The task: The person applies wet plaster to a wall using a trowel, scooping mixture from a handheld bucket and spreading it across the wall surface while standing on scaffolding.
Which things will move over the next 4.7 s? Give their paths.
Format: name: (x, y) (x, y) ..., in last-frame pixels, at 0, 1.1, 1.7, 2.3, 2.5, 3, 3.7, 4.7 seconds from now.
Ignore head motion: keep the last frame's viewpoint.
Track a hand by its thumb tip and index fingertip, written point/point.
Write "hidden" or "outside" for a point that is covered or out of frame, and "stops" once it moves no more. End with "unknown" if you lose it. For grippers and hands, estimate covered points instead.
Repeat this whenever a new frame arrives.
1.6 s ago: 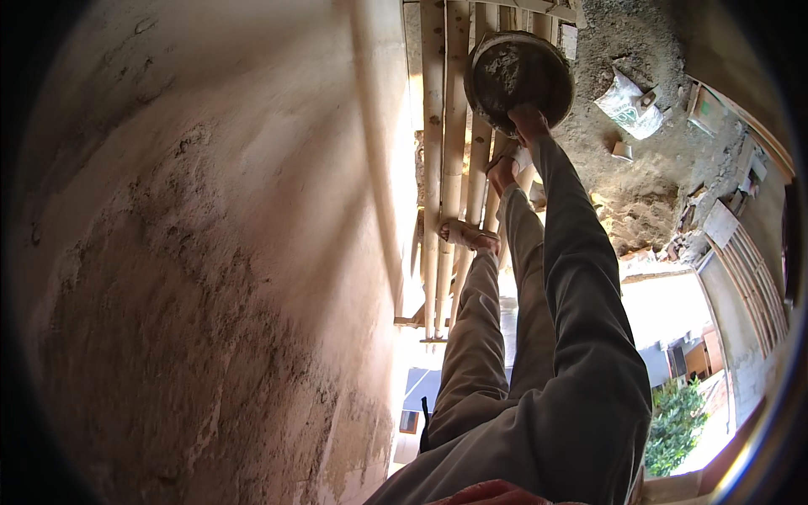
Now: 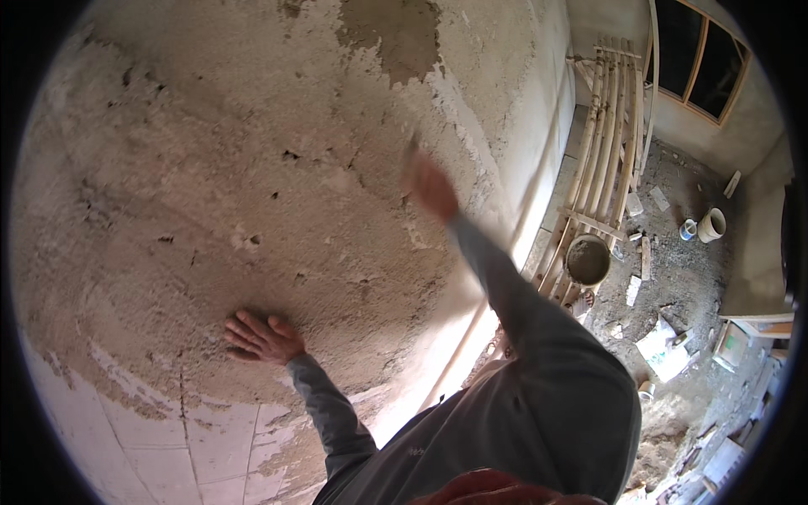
metal trowel with wooden handle: (412, 154) (580, 272) (588, 239) (699, 90) (423, 66) (577, 293) (579, 271) (647, 41)
left hand: (269, 325)/(236, 320) (329, 254)/(306, 230) (268, 327)/(233, 318) (282, 330)/(244, 321) (287, 318)/(251, 306) unknown
right hand: (411, 183)/(424, 165) (578, 286)/(580, 290) (586, 256)/(584, 260) (627, 53)/(646, 55) (410, 120)/(413, 106) (575, 315)/(578, 311) (579, 285)/(579, 288) (596, 78)/(602, 61)

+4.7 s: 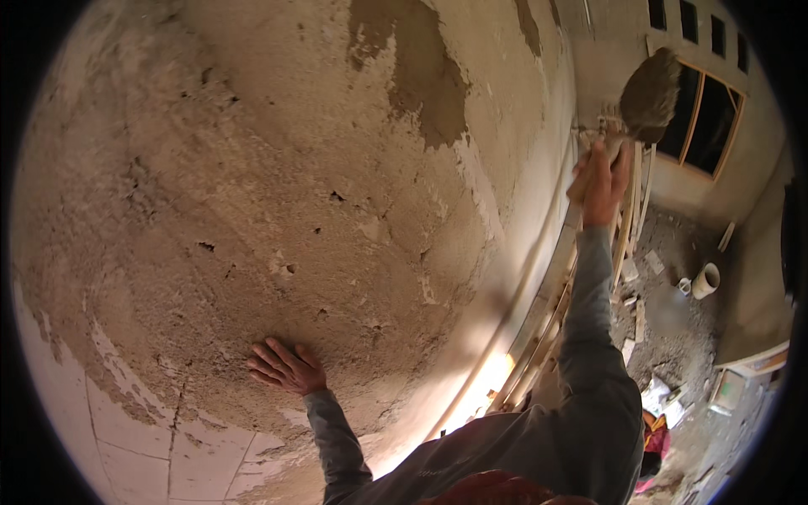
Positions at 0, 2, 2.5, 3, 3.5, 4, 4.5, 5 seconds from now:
metal trowel with wooden handle: (641, 116) (585, 329) (631, 199) outside (527, 307) (599, 336) (575, 332) (584, 306)
left hand: (294, 347)/(263, 342) (351, 301)/(329, 279) (293, 349)/(259, 346) (307, 350)/(272, 346) (299, 352)/(262, 350) (325, 331)/(301, 308) (350, 310)/(329, 286) (301, 344)/(270, 331)
right hand: (600, 151)/(605, 136) (579, 344)/(580, 347) (625, 230)/(615, 223) outside (522, 331)/(523, 320) (597, 350)/(602, 348) (569, 343)/(569, 348) (579, 325)/(576, 327)

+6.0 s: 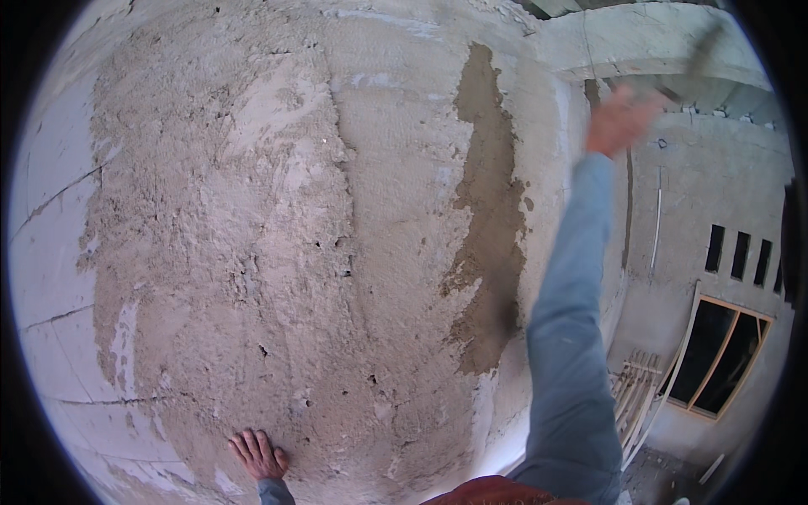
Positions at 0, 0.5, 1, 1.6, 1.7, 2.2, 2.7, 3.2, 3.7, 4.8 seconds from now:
metal trowel with wooden handle: (689, 73) (448, 439) outside outside outside outside outside (547, 459) (735, 195) outside
left hand: (278, 448)/(259, 430) outside/(282, 496) outside outside outside outside outside outside (253, 408)/(228, 386) outside
right hand: (616, 85)/(640, 89) (444, 467)/(444, 449) outside outside outside outside outside (548, 480)/(538, 478) (683, 174)/(699, 185) outside

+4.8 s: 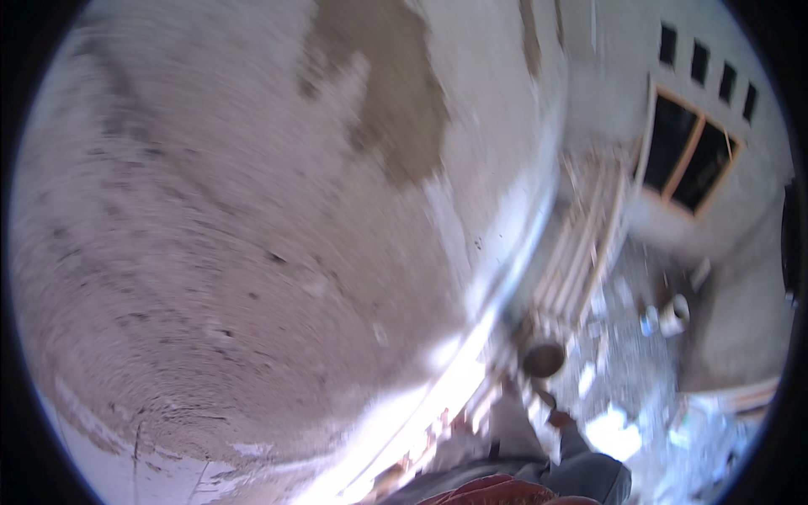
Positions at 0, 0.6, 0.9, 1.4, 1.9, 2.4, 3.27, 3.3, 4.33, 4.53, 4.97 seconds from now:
metal trowel with wooden handle: (548, 400) (573, 388) (568, 384) (557, 355) (504, 350) (486, 369) (428, 380) (427, 371) (425, 399) (415, 413) (442, 348)
black plaster bucket: (543, 357) (543, 357) (542, 357) (524, 344) (462, 381) (438, 385) (404, 391) (401, 392) (387, 421) (410, 406) (413, 380)
left hand: (421, 457)/(416, 456) (467, 464)/(455, 448) (470, 464)/(462, 447) (457, 448)/(449, 441) (439, 410)/(440, 396) (420, 408)/(408, 387) (386, 422)/(374, 400) (384, 424)/(372, 403) (367, 448)/(353, 428) (390, 429)/(374, 404) (397, 414)/(382, 393)
right hand: (556, 408)/(556, 403) (557, 391)/(556, 394) (557, 382)/(550, 386) (540, 360)/(538, 363) (509, 376)/(499, 375) (503, 390)/(507, 384) (445, 407)/(446, 416) (447, 396)/(445, 407) (452, 422)/(454, 413) (438, 431)/(436, 427) (467, 368)/(460, 381)

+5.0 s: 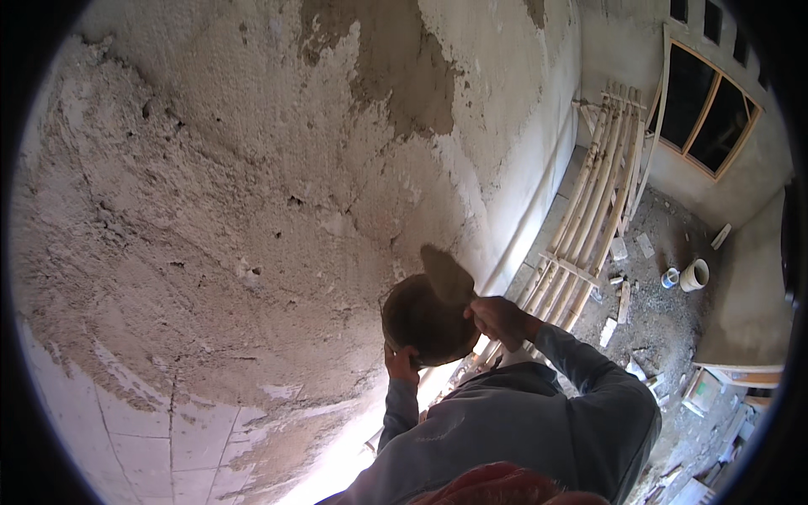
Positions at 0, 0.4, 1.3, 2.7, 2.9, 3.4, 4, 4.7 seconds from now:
metal trowel with wooden handle: (453, 284) (588, 94) (413, 375) (382, 215) (429, 332) (439, 321) outside (439, 299)
black plaster bucket: (431, 319) (411, 352) (398, 370) (396, 383) (408, 362) (435, 304) (416, 348) (415, 331)
left hand: (416, 353)/(401, 333) (397, 382)/(380, 367) (384, 392)/(367, 371) (390, 407)/(372, 403) (396, 396)/(379, 387) (417, 337)/(398, 320) (407, 372)/(386, 362) (398, 370)/(376, 357)
right hand: (477, 303)/(472, 317) (535, 134)/(539, 118) (427, 389)/(432, 391) (381, 241)/(379, 207) (448, 336)/(448, 330) (466, 333)/(467, 339) outside (453, 317)/(458, 316)

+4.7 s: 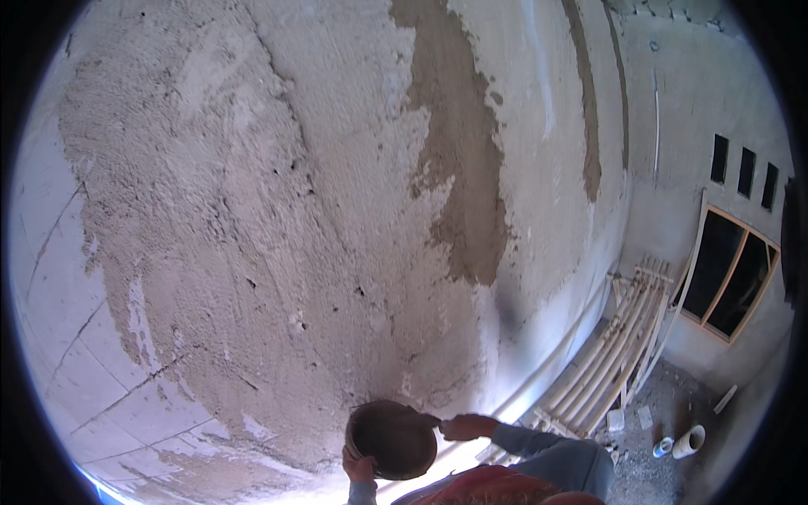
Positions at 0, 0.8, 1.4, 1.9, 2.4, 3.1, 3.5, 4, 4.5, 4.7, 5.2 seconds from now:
metal trowel with wooden handle: (422, 420) (460, 300) (457, 42) (404, 422) (416, 425) (669, 93) (394, 25) (422, 416) (420, 418) (442, 350) (680, 72)
black plaster bucket: (391, 439) (402, 434) (354, 473) (378, 447) (426, 410) (361, 463) (350, 466) (401, 432) (425, 408) (409, 422) (341, 472)
left hand: (364, 466)/(348, 449) (382, 456)/(369, 440) (348, 494)/(323, 481) (365, 463)/(345, 444) (404, 432)/(390, 413) (355, 477)/(338, 465) (349, 481)/(332, 470) (385, 449)/(368, 432) (406, 430)/(392, 412) (394, 445)/(377, 429) (357, 482)/(335, 470)
right hand: (429, 438)/(433, 439) (471, 336)/(460, 333) (438, 71)/(454, 65) (432, 435)/(427, 427) (434, 438)/(436, 447) (599, 60)/(624, 69) (389, 45)/(408, 23) (443, 425)/(443, 424) (444, 428)/(439, 439) (461, 371)/(453, 380) (586, 43)/(621, 53)

